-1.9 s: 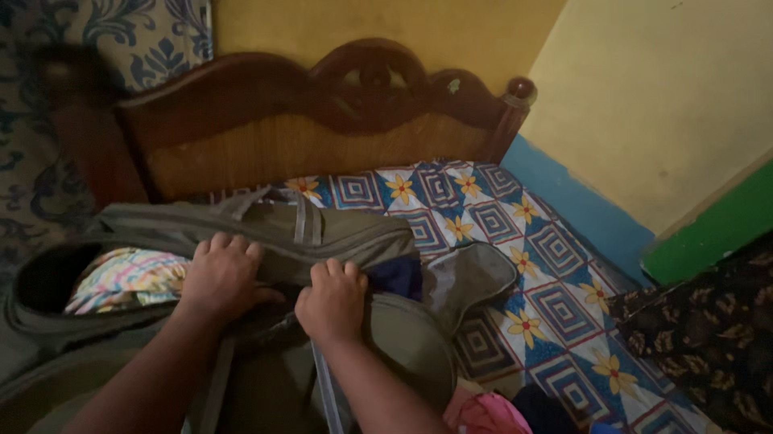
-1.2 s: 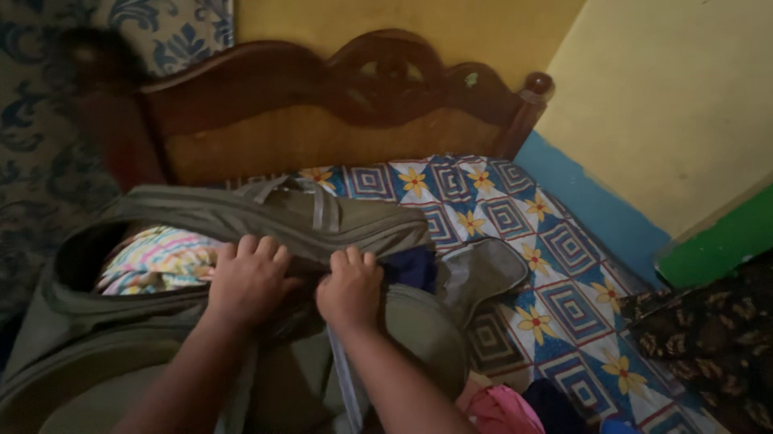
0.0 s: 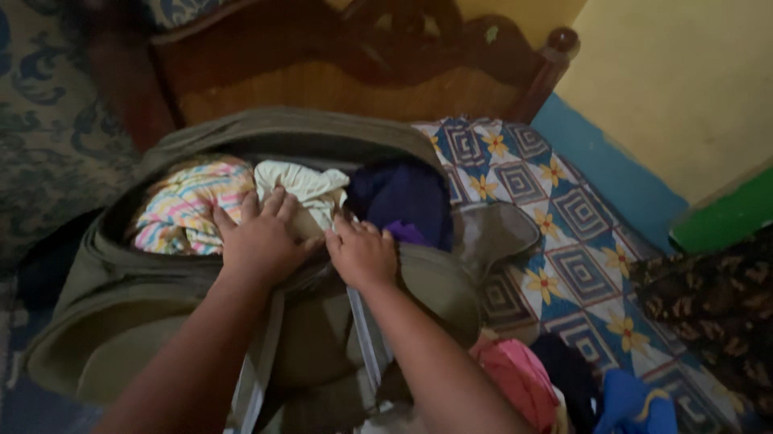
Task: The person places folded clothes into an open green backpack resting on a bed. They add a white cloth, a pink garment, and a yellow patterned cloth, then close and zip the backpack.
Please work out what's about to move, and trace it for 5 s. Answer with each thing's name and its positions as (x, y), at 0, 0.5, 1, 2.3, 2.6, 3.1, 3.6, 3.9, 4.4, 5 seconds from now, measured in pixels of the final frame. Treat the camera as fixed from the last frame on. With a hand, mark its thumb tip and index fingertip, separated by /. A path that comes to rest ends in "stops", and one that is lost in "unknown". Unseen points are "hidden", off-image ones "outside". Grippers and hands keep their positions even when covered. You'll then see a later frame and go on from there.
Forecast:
olive green duffel backpack: (266, 277) (269, 305) (281, 317) (281, 317) (281, 317) (281, 317) (289, 266) (294, 261) stops
rolled white cloth: (393, 422) (393, 422) outside (274, 106) (271, 117) (349, 98) (264, 173) (280, 190) (276, 195) (276, 203)
left hand: (318, 242)/(289, 195) (337, 275)/(317, 246) outside/(387, 426) (221, 67)/(270, 64) (201, 70)/(268, 72) (320, 201)/(290, 213) (302, 252)/(295, 232) (275, 195)/(264, 146) (273, 210)/(267, 175) (270, 202)/(260, 174)
right hand: (329, 233)/(338, 213) (354, 334)/(349, 303) outside (394, 109)/(375, 123) (407, 85)/(295, 94) (370, 83)/(349, 72) (310, 208)/(309, 206) (316, 187)/(314, 177) (281, 217)/(278, 184) (281, 211)/(279, 182)

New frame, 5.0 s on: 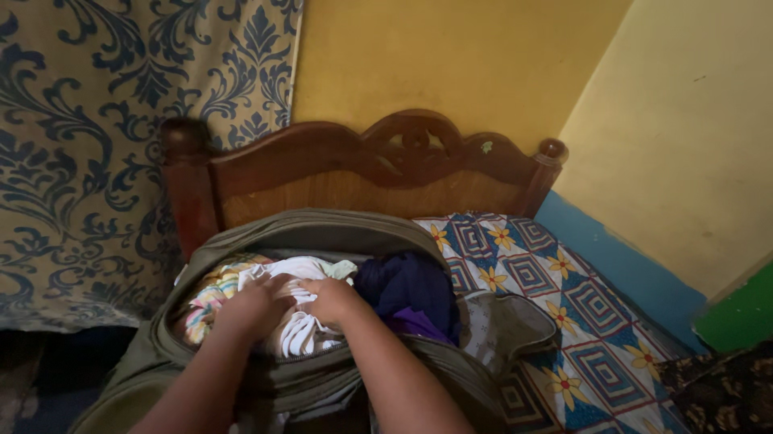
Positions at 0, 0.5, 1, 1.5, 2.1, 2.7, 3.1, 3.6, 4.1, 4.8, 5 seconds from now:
rolled white cloth: (296, 304) (298, 309) (282, 303) (270, 324) stops
left hand: (291, 302)/(285, 276) (292, 307)/(285, 280) (265, 291)/(261, 280) (63, 147)/(118, 171) unknown
right hand: (300, 310)/(300, 283) (299, 316)/(303, 286) (302, 315)/(302, 282) (229, 190)/(262, 190) (360, 193)/(368, 231) unknown

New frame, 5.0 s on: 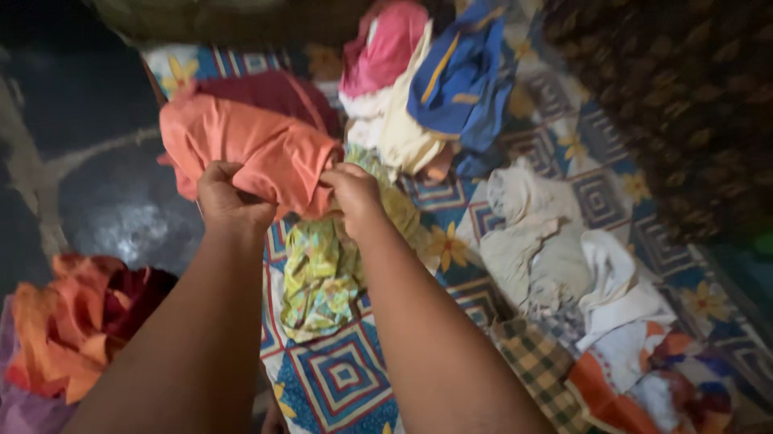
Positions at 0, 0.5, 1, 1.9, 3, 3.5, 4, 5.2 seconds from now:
salmon pink garment: (251, 151) outside hidden outside outside outside outside outside
left hand: (238, 163)/(247, 150) outside outside outside outside outside outside outside
right hand: (321, 171)/(319, 166) outside outside outside outside outside outside outside

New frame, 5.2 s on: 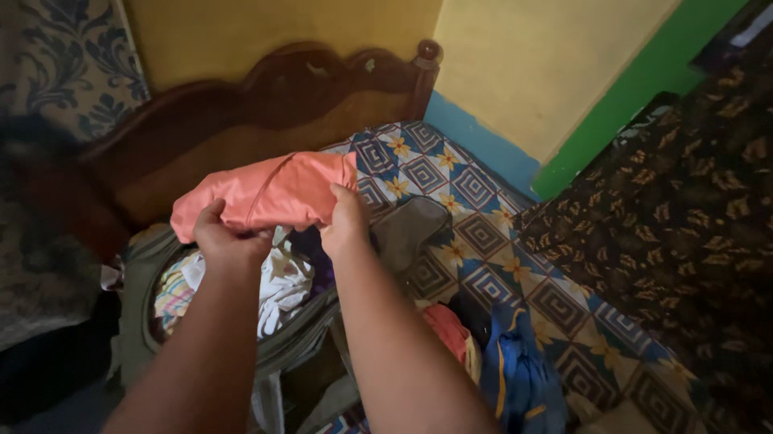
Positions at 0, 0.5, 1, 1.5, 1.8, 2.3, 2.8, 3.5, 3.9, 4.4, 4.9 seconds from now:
salmon pink garment: (266, 195) (273, 203) (285, 223) (285, 234) (285, 228) (267, 236) (274, 266) stops
left hand: (221, 200)/(241, 187) (230, 218)/(246, 213) (241, 216)/(220, 213) (277, 246)/(275, 236) (277, 238)/(265, 236) (251, 238)/(249, 237) (245, 336)/(242, 322) (226, 425)/(234, 397) outside outside outside
right hand: (335, 185)/(336, 179) (329, 203)/(330, 197) (317, 236)/(326, 221) (309, 261)/(314, 256) (316, 244)/(319, 245) (304, 261)/(311, 265) (297, 387)/(326, 398) outside outside outside outside

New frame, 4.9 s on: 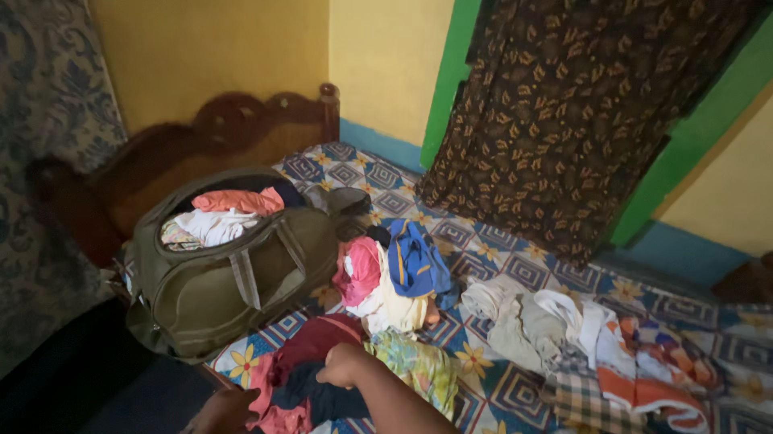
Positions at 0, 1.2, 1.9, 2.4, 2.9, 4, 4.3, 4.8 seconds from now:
yellow patterned cloth: (417, 368) (417, 368) (410, 392) (401, 256) (336, 168) (259, 143) (244, 119) (216, 107)
left hand: (246, 376)/(254, 378) (363, 369)/(362, 370) (400, 384)/(401, 391) (369, 267)/(379, 258) (296, 181)/(298, 164) (207, 122)/(231, 119) (144, 134)/(190, 115) (161, 115)/(165, 111)
right hand: (321, 380)/(338, 384) (426, 343)/(426, 345) (418, 376)/(411, 380) (414, 251)/(393, 255) (413, 153)/(366, 179) (305, 120)/(270, 114) (280, 103)/(257, 90) (228, 121)/(237, 110)

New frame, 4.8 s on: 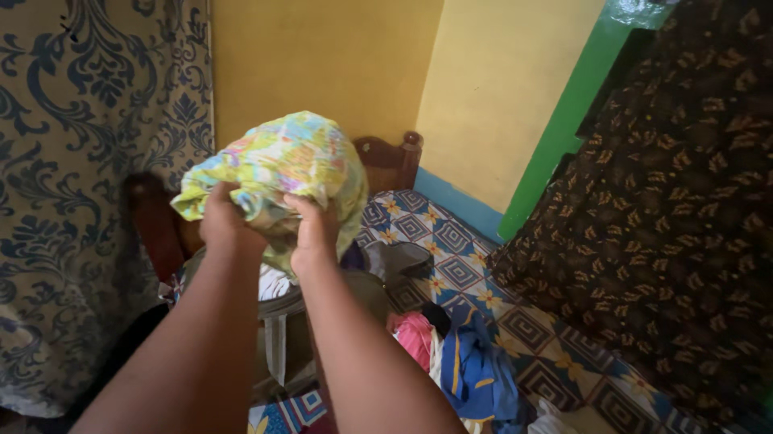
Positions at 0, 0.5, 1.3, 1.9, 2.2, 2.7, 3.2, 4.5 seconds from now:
olive green duffel backpack: (278, 325) (278, 325) (278, 325) (278, 325) (278, 325) (278, 325) (278, 325) (287, 277)
yellow patterned cloth: (284, 181) (259, 166) (261, 203) (280, 225) (276, 229) (266, 235) (303, 222) (279, 247)
left hand: (235, 180)/(244, 173) (192, 172)/(224, 156) (230, 187)/(229, 188) (236, 233)/(221, 223) (230, 244)/(225, 238) (240, 270)/(232, 285) (246, 279)/(237, 297) (305, 240)/(291, 250)
right hand: (295, 193)/(310, 179) (336, 173)/(293, 160) (316, 205)/(295, 194) (313, 220)/(301, 223) (313, 226)/(326, 199) (284, 240)/(283, 213) (320, 215)/(325, 213) (298, 226)/(290, 223)

